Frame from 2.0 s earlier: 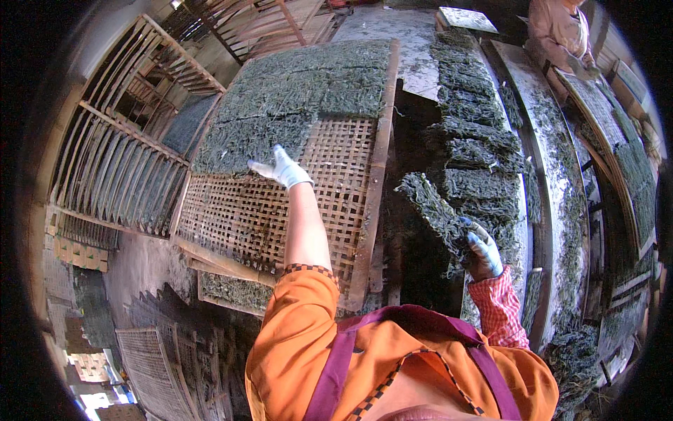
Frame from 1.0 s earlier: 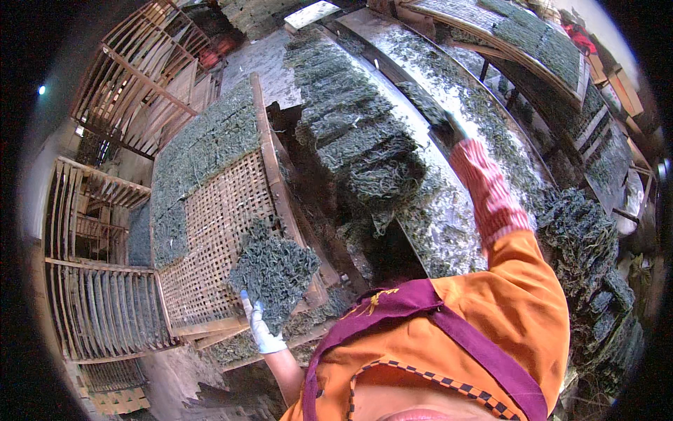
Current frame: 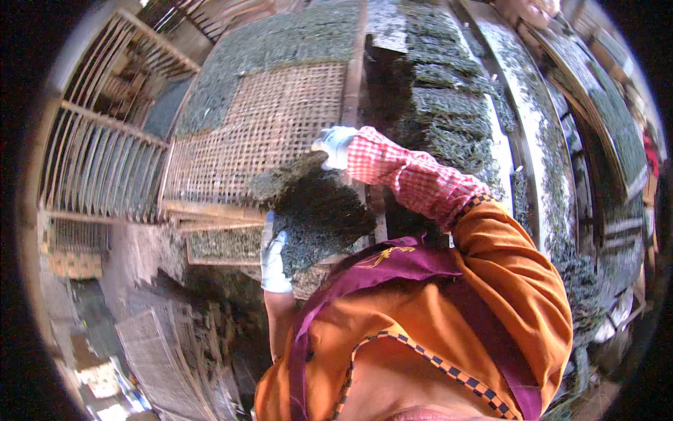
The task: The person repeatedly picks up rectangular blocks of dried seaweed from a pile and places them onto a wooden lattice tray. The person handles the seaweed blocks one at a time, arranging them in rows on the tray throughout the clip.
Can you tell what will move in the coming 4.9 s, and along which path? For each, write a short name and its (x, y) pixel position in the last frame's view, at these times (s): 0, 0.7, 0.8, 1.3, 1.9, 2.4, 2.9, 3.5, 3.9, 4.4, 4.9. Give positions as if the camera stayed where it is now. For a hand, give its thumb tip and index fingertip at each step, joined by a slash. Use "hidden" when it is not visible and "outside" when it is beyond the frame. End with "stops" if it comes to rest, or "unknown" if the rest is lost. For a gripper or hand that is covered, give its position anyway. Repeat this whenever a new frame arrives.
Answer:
wooden lattice tray: (268, 111) (268, 111) (268, 111) (268, 111) (268, 111) (268, 111) (273, 113) (239, 127) (253, 138) (244, 178) (247, 165)
dried seaweed block: (321, 216) (425, 161) (444, 141) (455, 116) (456, 146) (456, 146) (456, 146) (456, 146) (456, 146) hidden hidden
dried seaweed block: (286, 177) (528, 134) (526, 139) (509, 120) hidden hidden hidden hidden hidden hidden hidden
dried seaweed block: hidden hidden hidden hidden (497, 113) (515, 127) (503, 105) hidden hidden hidden hidden
dried seaweed block: hidden hidden hidden hidden hidden hidden hidden hidden (289, 105) (289, 105) (259, 231)
left hand: (284, 235)/(275, 213) (391, 153)/(390, 120) (412, 130)/(410, 97) (431, 96)/(427, 65) (433, 130)/(435, 87) (404, 98)/(397, 69) (296, 231)/(311, 231) (197, 261)/(199, 251) (230, 302)/(238, 301) (199, 272)/(178, 263) (219, 244)/(211, 232)
right hand: (326, 167)/(315, 146) (529, 176)/(527, 164) (529, 181)/(527, 170) (520, 138)/(525, 136) (515, 145)/(518, 130) (524, 153)/(522, 151) (513, 120)/(519, 111) (361, 88)/(355, 88) (318, 100)/(314, 107) (270, 267)/(261, 273) (280, 262)/(260, 249)

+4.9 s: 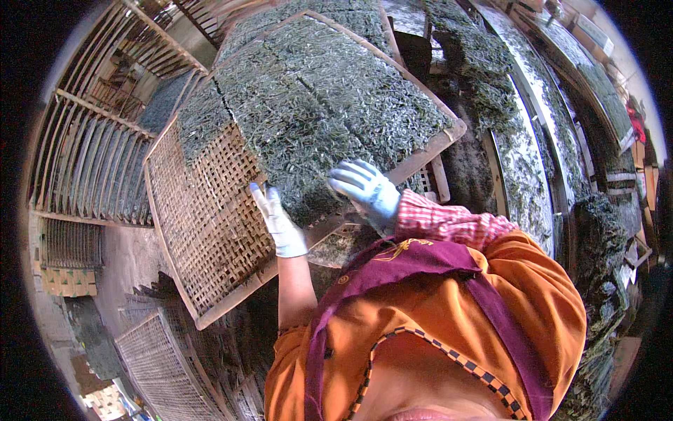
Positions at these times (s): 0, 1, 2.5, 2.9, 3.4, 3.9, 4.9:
dried seaweed block: (305, 187) (339, 188) (440, 160) (474, 154) (453, 146) (438, 144) (442, 141)
dried seaweed block: hidden hidden (532, 99) (556, 137) hidden hidden hidden
dried seaweed block: hidden hidden hidden (500, 98) (497, 96) (506, 95) (515, 99)
left hand: (272, 188)/(254, 183) (296, 204)/(290, 181) (408, 156)/(402, 128) (452, 135)/(451, 111) (429, 124)/(422, 98) (408, 128)/(401, 110) (405, 126)/(398, 109)
right hand: (351, 204)/(332, 185) (530, 158)/(528, 153) (545, 124)/(544, 120) (527, 116)/(516, 105) (527, 125)/(517, 117) (531, 121)/(520, 110) (527, 126)/(522, 117)

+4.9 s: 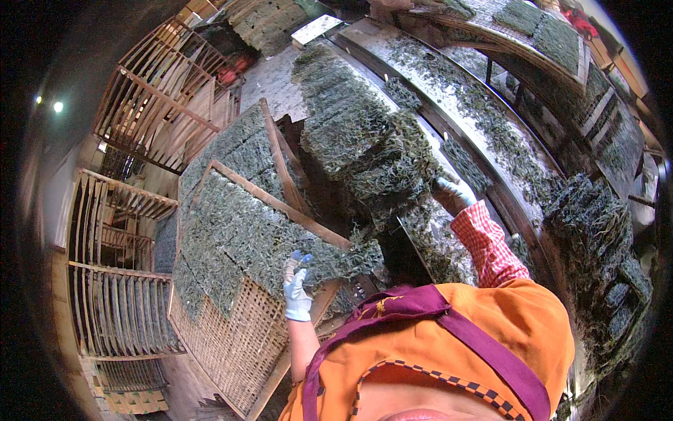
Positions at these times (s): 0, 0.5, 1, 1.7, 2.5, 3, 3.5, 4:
dried seaweed block: (347, 260) (347, 260) (339, 267) (332, 249) (349, 216) (452, 150) (463, 160) hidden
dried seaweed block: (415, 153) (428, 115) hidden hidden hidden hidden hidden hidden
dried seaweed block: (216, 279) (216, 279) (216, 279) (216, 279) (221, 286) (228, 279) (367, 238) (320, 242)
left hand: (304, 271)/(298, 253) (305, 271)/(298, 253) (305, 268)/(298, 245) (222, 288)/(205, 291) (208, 295)/(195, 290) (212, 308)/(190, 303) (337, 258)/(312, 233) (289, 255)/(265, 245)
right hand: (440, 180)/(435, 166) (445, 131)/(443, 127) (405, 197)/(395, 180) (365, 248)/(360, 240) (392, 228)/(391, 220) (472, 162)/(471, 160) (444, 187)/(434, 174) (428, 177)/(418, 170)

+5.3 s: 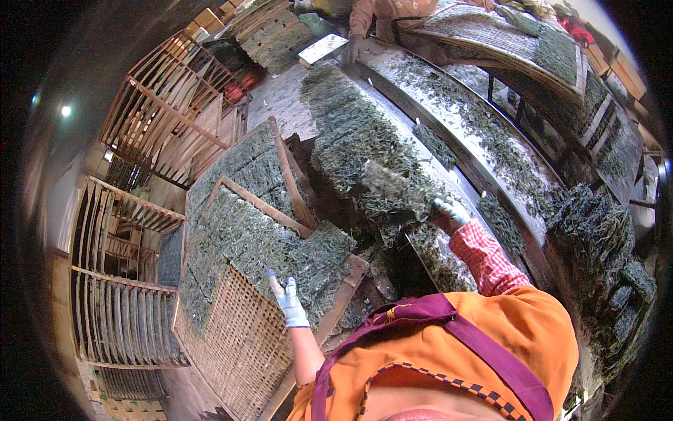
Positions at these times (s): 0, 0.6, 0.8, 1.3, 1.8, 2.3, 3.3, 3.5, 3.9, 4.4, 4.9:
dried seaweed block: (316, 260) (312, 257) (337, 260) (364, 266) (360, 265) (357, 265) (376, 274) (386, 260) (443, 145) (432, 154) hidden
dried seaweed block: (400, 189) (447, 155) (447, 154) (447, 154) (447, 154) hidden hidden hidden hidden hidden hidden
dried seaweed block: hidden hidden hidden hidden hidden (352, 247) (434, 144) (430, 143) hidden hidden hidden
left hand: (291, 279)/(271, 271) (288, 283)/(267, 271) (302, 275)/(283, 256) (333, 270)/(310, 244) (325, 274)/(303, 248) (324, 284)/(314, 263) (340, 287)/(326, 263) (351, 269)/(337, 243) (270, 289)/(248, 289) (281, 292)/(262, 292) (267, 299)/(246, 295)
right hand: (437, 199)/(431, 192) (461, 167)/(466, 161) (446, 194)/(443, 182) (397, 244)/(389, 236) (394, 237)/(385, 232) (391, 245)/(376, 237) (449, 150)/(449, 146) (430, 220)/(423, 207) (474, 162)/(467, 154) (440, 185)/(439, 171) (356, 253)/(362, 227)

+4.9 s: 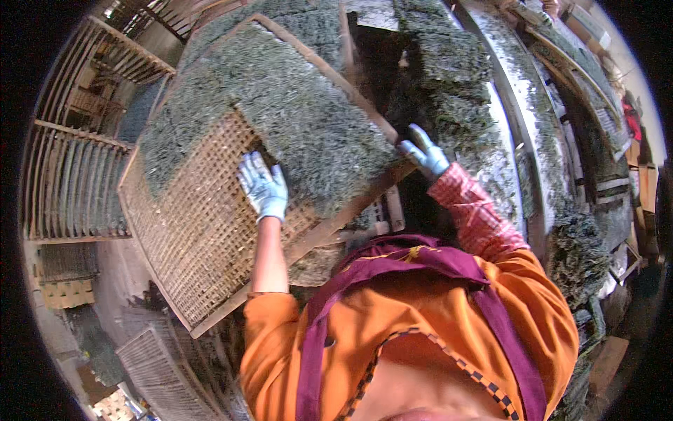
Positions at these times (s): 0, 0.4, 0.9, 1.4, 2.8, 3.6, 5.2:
dried seaweed block: (345, 168) (347, 174) (415, 161) (463, 184) (447, 113) hidden hidden
dried seaweed block: hidden hidden hidden hidden (498, 139) (536, 180) hidden
dried seaweed block: hidden hidden hidden hidden (366, 119) (460, 141) hidden
left hand: (269, 162)/(243, 150) (293, 149)/(259, 144) (284, 151)/(253, 137) (431, 177)/(439, 133) (334, 138)/(305, 115) (416, 160)/(401, 117) (298, 54)/(271, 22)
right hand: (402, 146)/(414, 124) (384, 195)/(387, 144) (444, 181)/(444, 159) (519, 212)/(527, 192) (520, 172)/(517, 162) (495, 164)/(495, 148) (433, 137)/(418, 127)

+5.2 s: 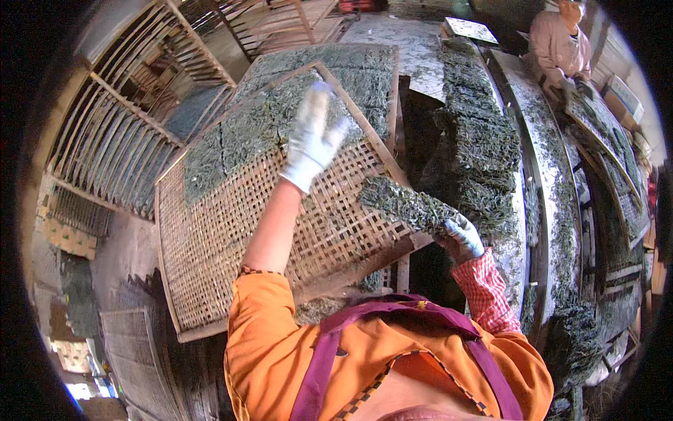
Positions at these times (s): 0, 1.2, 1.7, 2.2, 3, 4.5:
dried seaweed block: hidden hidden (417, 183) (418, 189) (422, 187) (536, 174)
left hand: (346, 122)/(327, 86) (345, 105)/(347, 95) (350, 127)/(345, 110) (324, 127)/(327, 107) (323, 118)/(318, 95) (371, 133)/(366, 113)
right hand: (450, 221)/(439, 209) (543, 214)/(548, 212) (414, 197)/(410, 185) (414, 202)/(412, 192) (417, 200)/(415, 190) (531, 191)/(536, 182)

